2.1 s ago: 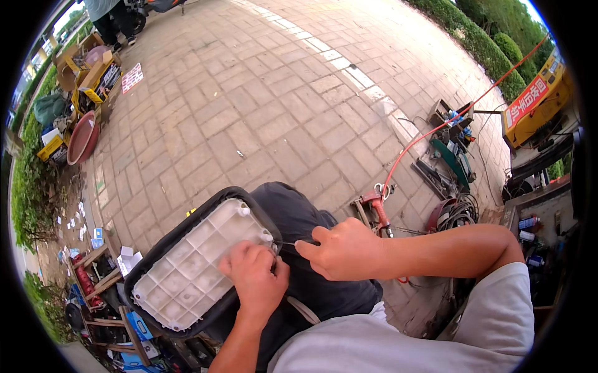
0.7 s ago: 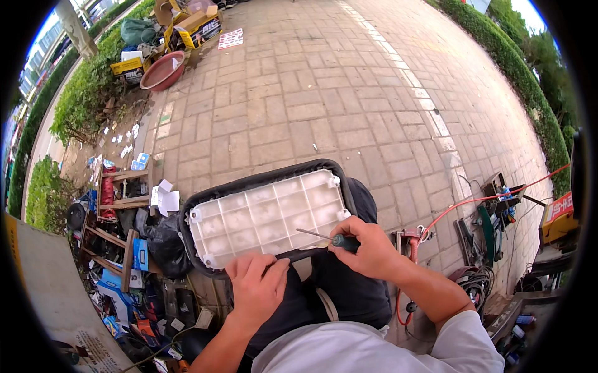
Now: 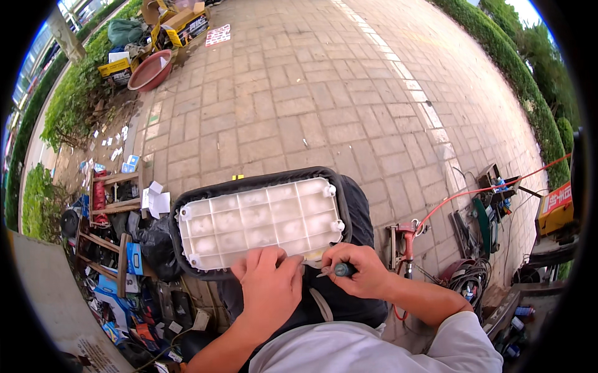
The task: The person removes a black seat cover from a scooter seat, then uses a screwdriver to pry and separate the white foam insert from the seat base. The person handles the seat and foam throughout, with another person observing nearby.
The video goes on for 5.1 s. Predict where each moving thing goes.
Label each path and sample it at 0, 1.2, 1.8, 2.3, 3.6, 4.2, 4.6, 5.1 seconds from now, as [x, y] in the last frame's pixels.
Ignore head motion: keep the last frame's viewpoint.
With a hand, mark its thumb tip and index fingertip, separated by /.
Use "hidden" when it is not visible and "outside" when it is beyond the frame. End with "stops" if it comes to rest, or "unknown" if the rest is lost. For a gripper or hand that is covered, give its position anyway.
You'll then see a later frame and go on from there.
scooter seat with black cover and white base: [259, 222] [295, 226] [297, 235] [286, 233] [288, 243] [285, 232] stops
green-handled screwdriver: [340, 270] [350, 240] [340, 249] [276, 241] [269, 226] [277, 235] [283, 238] [274, 218]
left hand: [296, 270]/[299, 260] [247, 253]/[247, 248] [250, 256]/[247, 253] [238, 237]/[235, 234] [246, 229]/[243, 225] [238, 228]/[234, 225] [248, 236]/[241, 222] [245, 232]/[239, 228]
right hand: [328, 273]/[331, 266] [326, 251]/[340, 247] [340, 265]/[347, 248] [301, 255]/[298, 244] [287, 229]/[290, 224] [287, 244]/[292, 235] [295, 246]/[295, 236] [288, 218]/[294, 213]

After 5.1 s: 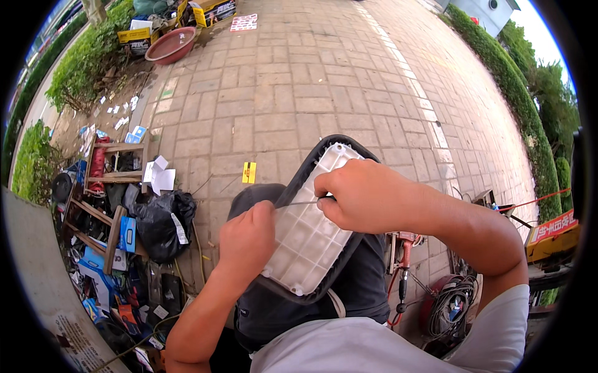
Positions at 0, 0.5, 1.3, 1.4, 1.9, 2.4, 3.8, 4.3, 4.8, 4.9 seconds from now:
green-handled screwdriver: [314, 201] [308, 197] [307, 199] [314, 202] [320, 204] [325, 205] [313, 217] [318, 208] [315, 206] [314, 205]
right hand: [331, 203]/[333, 200] [330, 193]/[325, 193] [321, 207]/[327, 205] [324, 205]/[330, 205] [328, 211]/[331, 207] [334, 213]/[330, 205] [321, 226]/[322, 218] [328, 214]/[332, 209] [325, 215]/[325, 206] [324, 214]/[324, 205]

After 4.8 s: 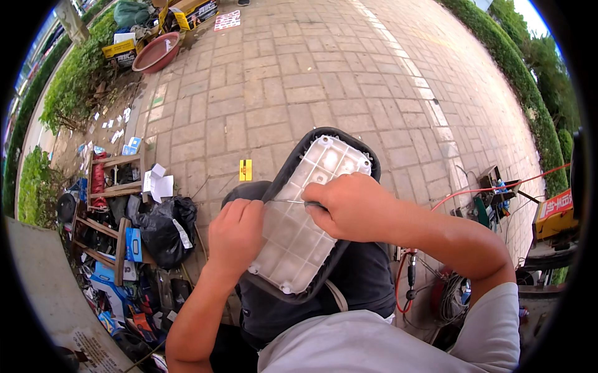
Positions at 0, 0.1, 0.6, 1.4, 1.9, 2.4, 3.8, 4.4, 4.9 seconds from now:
scooter seat with black cover and white base: [306, 216] [303, 216] [311, 205] [302, 215] [299, 215] [297, 221] [300, 217] [299, 226] [299, 225]
green-handled screwdriver: [303, 202] [301, 201] [290, 231] [307, 192] [297, 194] [279, 192] [295, 197] [287, 194] [286, 195]
left hand: [260, 212]/[258, 206] [260, 211]/[258, 206] [259, 210]/[256, 207] [263, 206]/[260, 200] [255, 201]/[251, 198] [268, 206]/[262, 198] [263, 206]/[262, 201] [264, 199]/[262, 192] [267, 198]/[266, 192]
right hand: [313, 211]/[314, 202] [312, 210]/[312, 200] [304, 231]/[300, 223] [319, 200]/[323, 191] [316, 202]/[317, 194] [313, 205]/[309, 201] [331, 206]/[325, 200] [321, 198]/[316, 194] [314, 207]/[311, 202]

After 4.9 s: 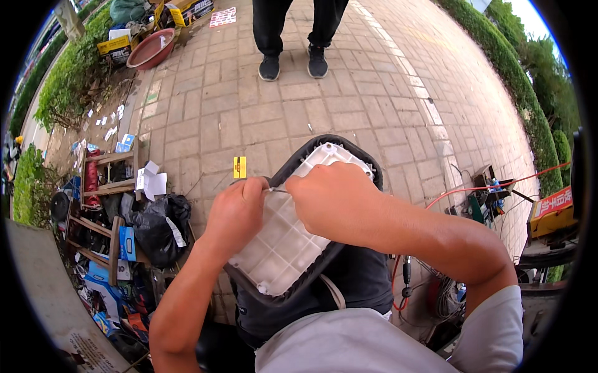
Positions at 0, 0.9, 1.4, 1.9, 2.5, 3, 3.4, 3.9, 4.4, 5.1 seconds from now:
green-handled screwdriver: [282, 191] [292, 198] [295, 202] [299, 204] [303, 191] [292, 182] [279, 184] [289, 186] [280, 183] [295, 197]
right hand: [311, 204]/[308, 199] [318, 217]/[320, 210] [312, 220]/[314, 211] [315, 224]/[307, 209] [319, 197]/[323, 191] [314, 186]/[313, 182] [308, 185]/[303, 180] [314, 200]/[313, 194] [309, 196]/[303, 187] [313, 209]/[317, 202]

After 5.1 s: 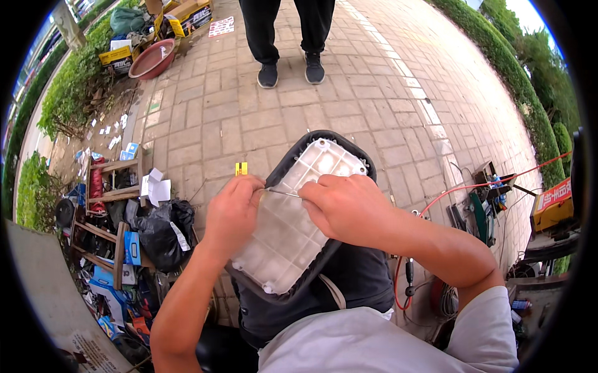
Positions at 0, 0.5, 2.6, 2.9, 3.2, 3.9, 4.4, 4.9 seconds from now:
scooter seat with black cover and white base: [293, 216] [295, 212] [270, 212] [274, 211] [302, 214] [291, 218] [288, 186] [283, 176]
green-handled screwdriver: [294, 195] [301, 199] [371, 256] [364, 247] hidden hidden hidden hidden
left hand: [258, 190]/[259, 186] [256, 189]/[255, 186] [228, 192]/[226, 184] [241, 192]/[240, 184] [256, 195]/[266, 186] [255, 194]/[258, 187] [244, 185]/[240, 184] [244, 181]/[238, 178]
right hand: [312, 206]/[316, 200] [317, 216]/[304, 203] [367, 259]/[371, 260] [366, 250]/[372, 245] [386, 193]/[393, 180] [279, 188]/[277, 182] [247, 180]/[246, 176] [241, 173]/[242, 168]

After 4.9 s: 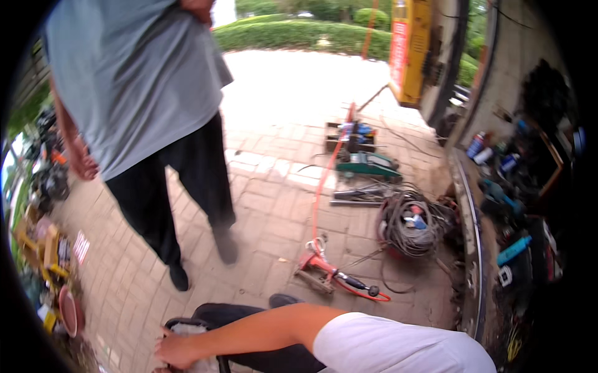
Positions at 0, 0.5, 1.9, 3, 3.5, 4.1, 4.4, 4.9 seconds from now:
scooter seat with black cover and white base: [192, 347] outside [175, 290] outside hidden hidden hidden hidden
left hand: outside outside [251, 351]/[246, 351] outside unknown
right hand: [170, 367]/[168, 364] [199, 359]/[187, 355] [162, 266]/[184, 249] outside unknown

